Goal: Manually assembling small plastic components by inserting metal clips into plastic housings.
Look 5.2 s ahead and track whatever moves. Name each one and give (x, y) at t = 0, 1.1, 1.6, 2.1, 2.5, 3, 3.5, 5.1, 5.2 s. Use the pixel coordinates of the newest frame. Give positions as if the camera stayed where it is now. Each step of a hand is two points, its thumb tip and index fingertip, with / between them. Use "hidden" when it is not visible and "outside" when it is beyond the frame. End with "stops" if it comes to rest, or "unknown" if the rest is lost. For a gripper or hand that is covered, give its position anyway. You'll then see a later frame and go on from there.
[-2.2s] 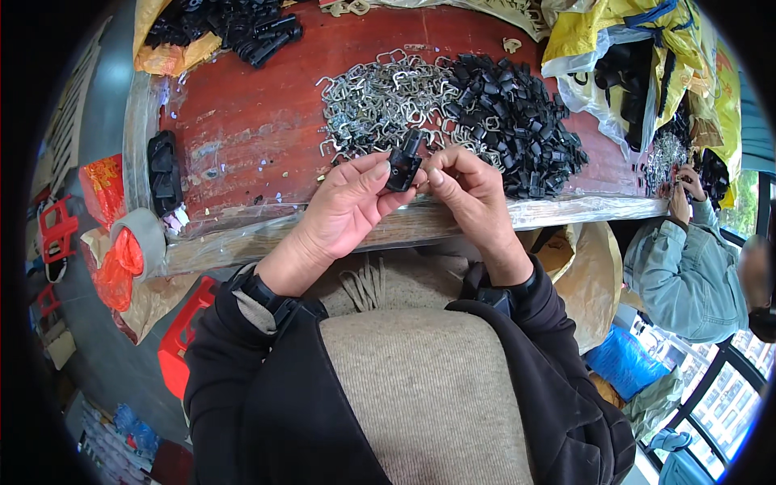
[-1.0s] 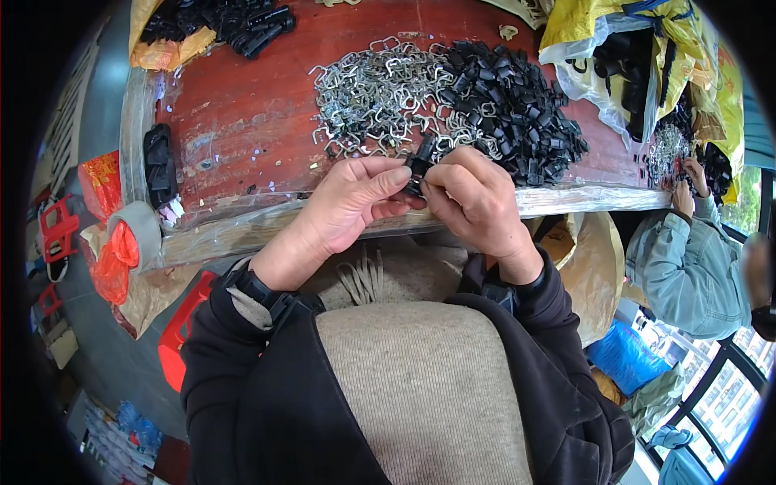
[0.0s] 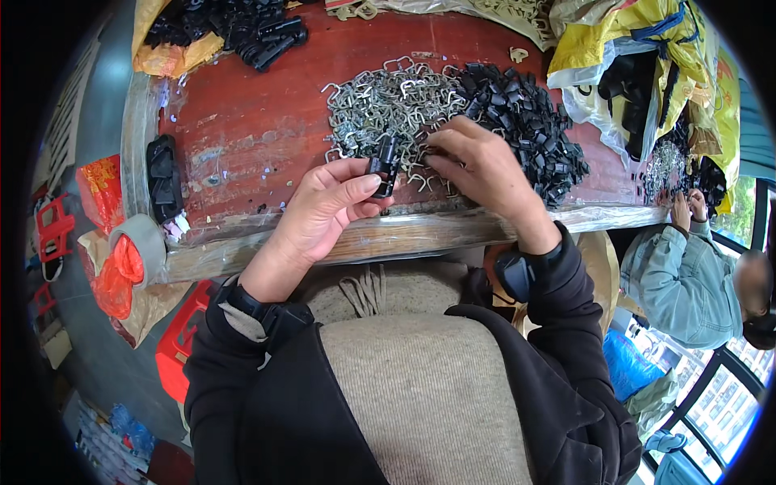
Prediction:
black cylindrical plastic housing: (386, 165) (407, 177) (412, 175) (409, 186) (407, 176) (407, 182) (417, 169) (438, 180) (436, 180)
U-shaped metal clip: (387, 175) (412, 187) hidden hidden hidden hidden hidden hidden hidden
beige plastic clip: hidden (461, 164) (414, 181) (408, 194) (405, 184) (406, 192) (418, 179) (427, 178) (425, 177)
small black plastic cap: hidden hidden hidden hidden hidden (512, 151) (465, 173) (448, 168) (446, 167)
left hand: (371, 179)/(382, 169) (393, 189)/(402, 177) (397, 181)/(410, 176) (397, 189)/(410, 185) (396, 181)/(409, 180) (397, 190)/(409, 182) (409, 180)/(416, 172) (429, 182)/(435, 172) (428, 182)/(433, 172)
right hand: (439, 157)/(438, 139) (475, 161)/(462, 160) (415, 183)/(422, 166) (507, 166)/(513, 158) (502, 159)/(511, 155) (517, 156)/(519, 150) (478, 174)/(473, 149) (612, 99)/(615, 78) (610, 98)/(614, 77)

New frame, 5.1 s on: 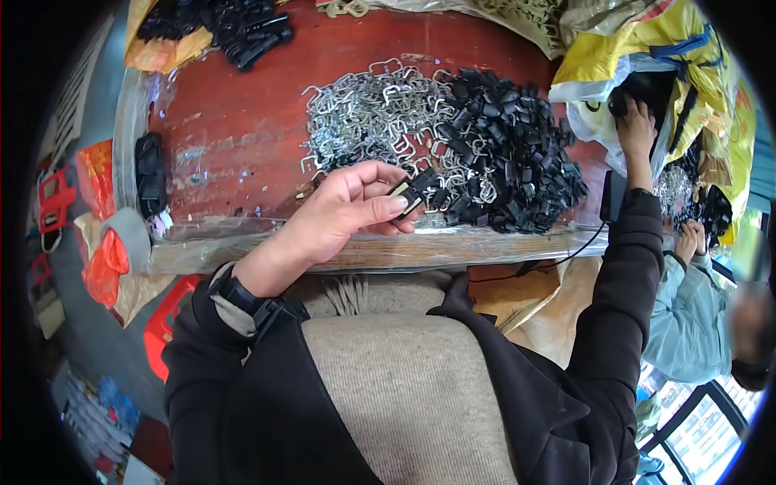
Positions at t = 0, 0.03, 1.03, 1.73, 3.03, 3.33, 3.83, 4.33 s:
black cylindrical plastic housing: (412, 194) (411, 193) (397, 247) (396, 235) hidden hidden hidden hidden
beige plastic clip: (401, 192) (400, 190) (389, 241) (400, 230) hidden hidden hidden hidden
small black plastic cap: (424, 182) (423, 180) (418, 251) hidden hidden hidden hidden hidden
black plastic handle shell: (623, 103) (624, 99) (470, 252) (445, 248) (564, 287) (568, 319) hidden hidden
black cylindrical plastic housing: hidden hidden hidden hidden (251, 56) (251, 56) (259, 44) (253, 75)
left hand: (401, 197)/(412, 184) (400, 196)/(410, 184) (394, 254)/(401, 233) (405, 242)/(402, 222) (375, 206)/(378, 169) (320, 163)/(333, 138) (261, 57)/(250, 33) (265, 86)/(263, 79)
right hand: (621, 114)/(626, 92) (619, 112)/(626, 90) (490, 222)/(449, 222) (474, 193)/(422, 237) (582, 281)/(580, 257) (579, 307)/(580, 300) (557, 240)/(565, 228) (410, 186)/(415, 182)

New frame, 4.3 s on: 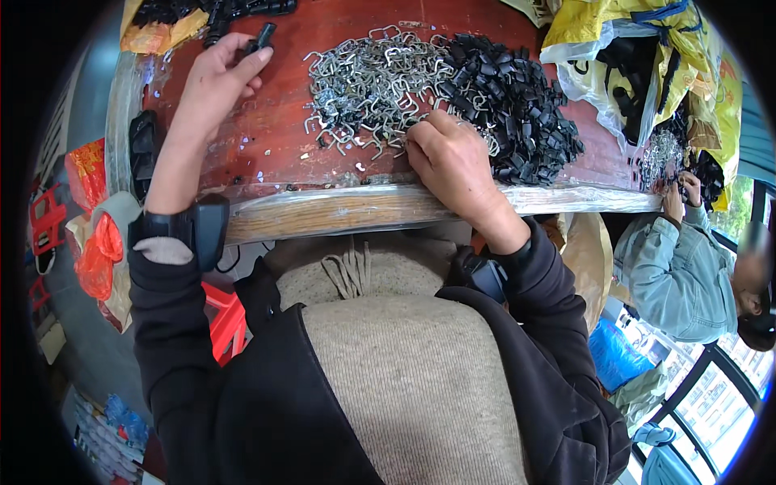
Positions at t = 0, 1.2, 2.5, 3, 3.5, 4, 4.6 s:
black cylindrical plastic housing: (257, 42) (342, 124) (342, 153) (362, 142) (381, 146) (404, 155) (416, 176)
U-shaped metal clip: hidden hidden (388, 153) (392, 147) (401, 151) (400, 168) hidden
left hand: (267, 55)/(263, 51) (347, 140)/(362, 118) (381, 164)/(379, 151) (395, 152)/(389, 149) (397, 153)/(401, 147) (382, 152)/(402, 142) (402, 178)/(417, 171)
right hand: (414, 145)/(419, 140) (408, 136)/(409, 128) (406, 150)/(410, 147) (400, 160)/(392, 171) (409, 159)/(406, 159) (410, 173)/(412, 165) (413, 193)/(417, 187)

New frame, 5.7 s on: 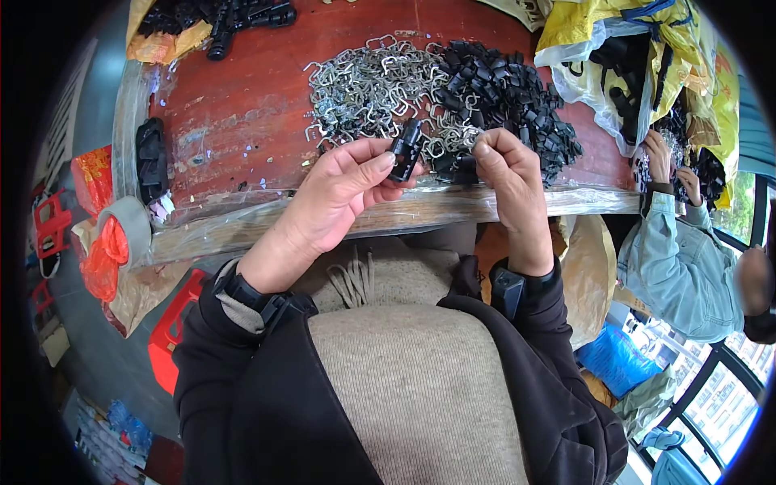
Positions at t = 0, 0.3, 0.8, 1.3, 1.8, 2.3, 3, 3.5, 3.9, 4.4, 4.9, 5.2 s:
black cylindrical plastic housing: (406, 150) (403, 145) (396, 131) (400, 138) (405, 145) (419, 170) (416, 169) (453, 171) (458, 150) (428, 184) (369, 146) (339, 144)
U-shaped metal clip: (470, 144) (446, 153) (422, 164) (430, 168) (417, 155) (421, 185) (435, 182) (445, 181) (450, 158) (422, 194) (364, 158) (337, 155)
left hand: (387, 156)/(403, 145) (381, 151)/(402, 141) (374, 140)/(398, 127) unknown
right hand: (480, 144)/(475, 155) (454, 159)/(453, 171) (429, 163)/(433, 165) (440, 162)/(438, 163) (428, 158)/(436, 159) (429, 189)/(436, 186) (405, 210)/(423, 132) (441, 204)/(467, 143) (441, 184)/(469, 124) (420, 222)/(449, 145) (468, 139)/(477, 132) (456, 142)/(460, 136)

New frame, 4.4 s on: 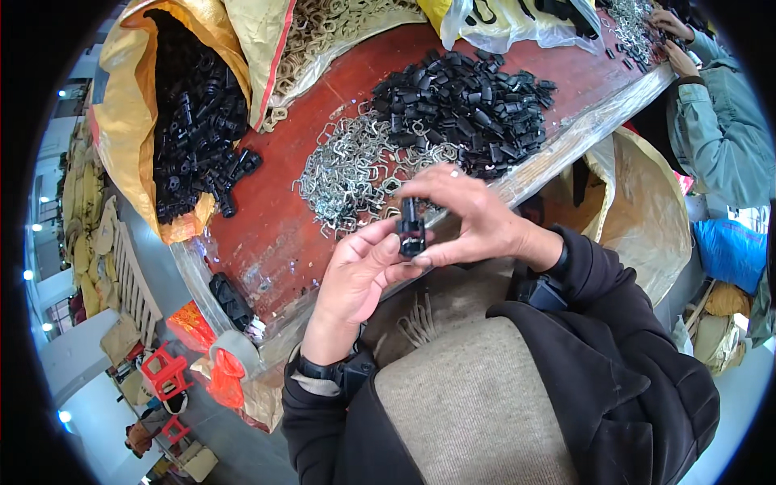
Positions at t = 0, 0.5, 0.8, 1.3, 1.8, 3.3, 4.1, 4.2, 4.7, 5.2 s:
black cylindrical plastic housing: (411, 228) (362, 221) (343, 232) (345, 235) (348, 234) (371, 211) (379, 226) (378, 225) (372, 217) (377, 220)
U-shaped metal clip: (411, 239) (364, 232) (347, 240) (350, 244) hidden hidden hidden hidden hidden hidden
beige plastic clip: hidden hidden hidden hidden hidden (383, 204) (384, 233) (385, 237) (379, 224) (386, 229)
left hand: (389, 240)/(406, 216) (343, 224)/(366, 206) (327, 236)/(350, 218) (328, 242)/(352, 226) (333, 241)/(358, 223) (353, 216)/(374, 210) (362, 231)/(388, 223) (364, 230)/(391, 222) (362, 219)/(382, 214) (369, 230)/(387, 219)
right hand: (422, 261)/(404, 190) (441, 158)/(441, 149) (432, 169)/(432, 161) (395, 186)/(396, 181) (361, 37)/(361, 27) (388, 198)/(386, 196) (380, 228)/(381, 211) (379, 226)/(378, 198) (457, 160)/(452, 148) (445, 150)/(443, 150)

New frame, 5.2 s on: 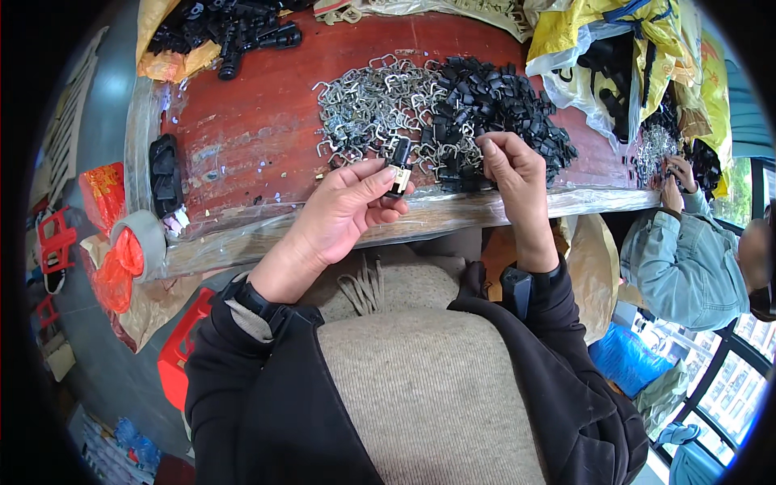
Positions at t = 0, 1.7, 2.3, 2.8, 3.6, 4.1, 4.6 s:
black cylindrical plastic housing: (396, 166) (408, 180) (407, 169) (407, 170) (413, 198) (411, 187) (426, 197)
beige plastic clip: (400, 179) (405, 189) (404, 177) (402, 178) (414, 193) (413, 183) hidden
small black plastic cap: (480, 145) (417, 167) (414, 158) (415, 160) hidden hidden hidden
black plastic handle shell: hidden hidden hidden (600, 85) (450, 207) (444, 196) (453, 223)
left hand: (386, 171)/(403, 170) (404, 179)/(418, 187) (397, 166)/(408, 158) (398, 168)/(408, 163) (422, 203)/(420, 186) (424, 190)/(426, 181) (433, 198)/(428, 175)
right hand: (483, 145)/(477, 144) (458, 183)/(461, 162) (579, 59)/(590, 66) (612, 93)/(617, 89) (457, 179)/(434, 172) (454, 151)/(432, 168) (500, 240)/(416, 177)

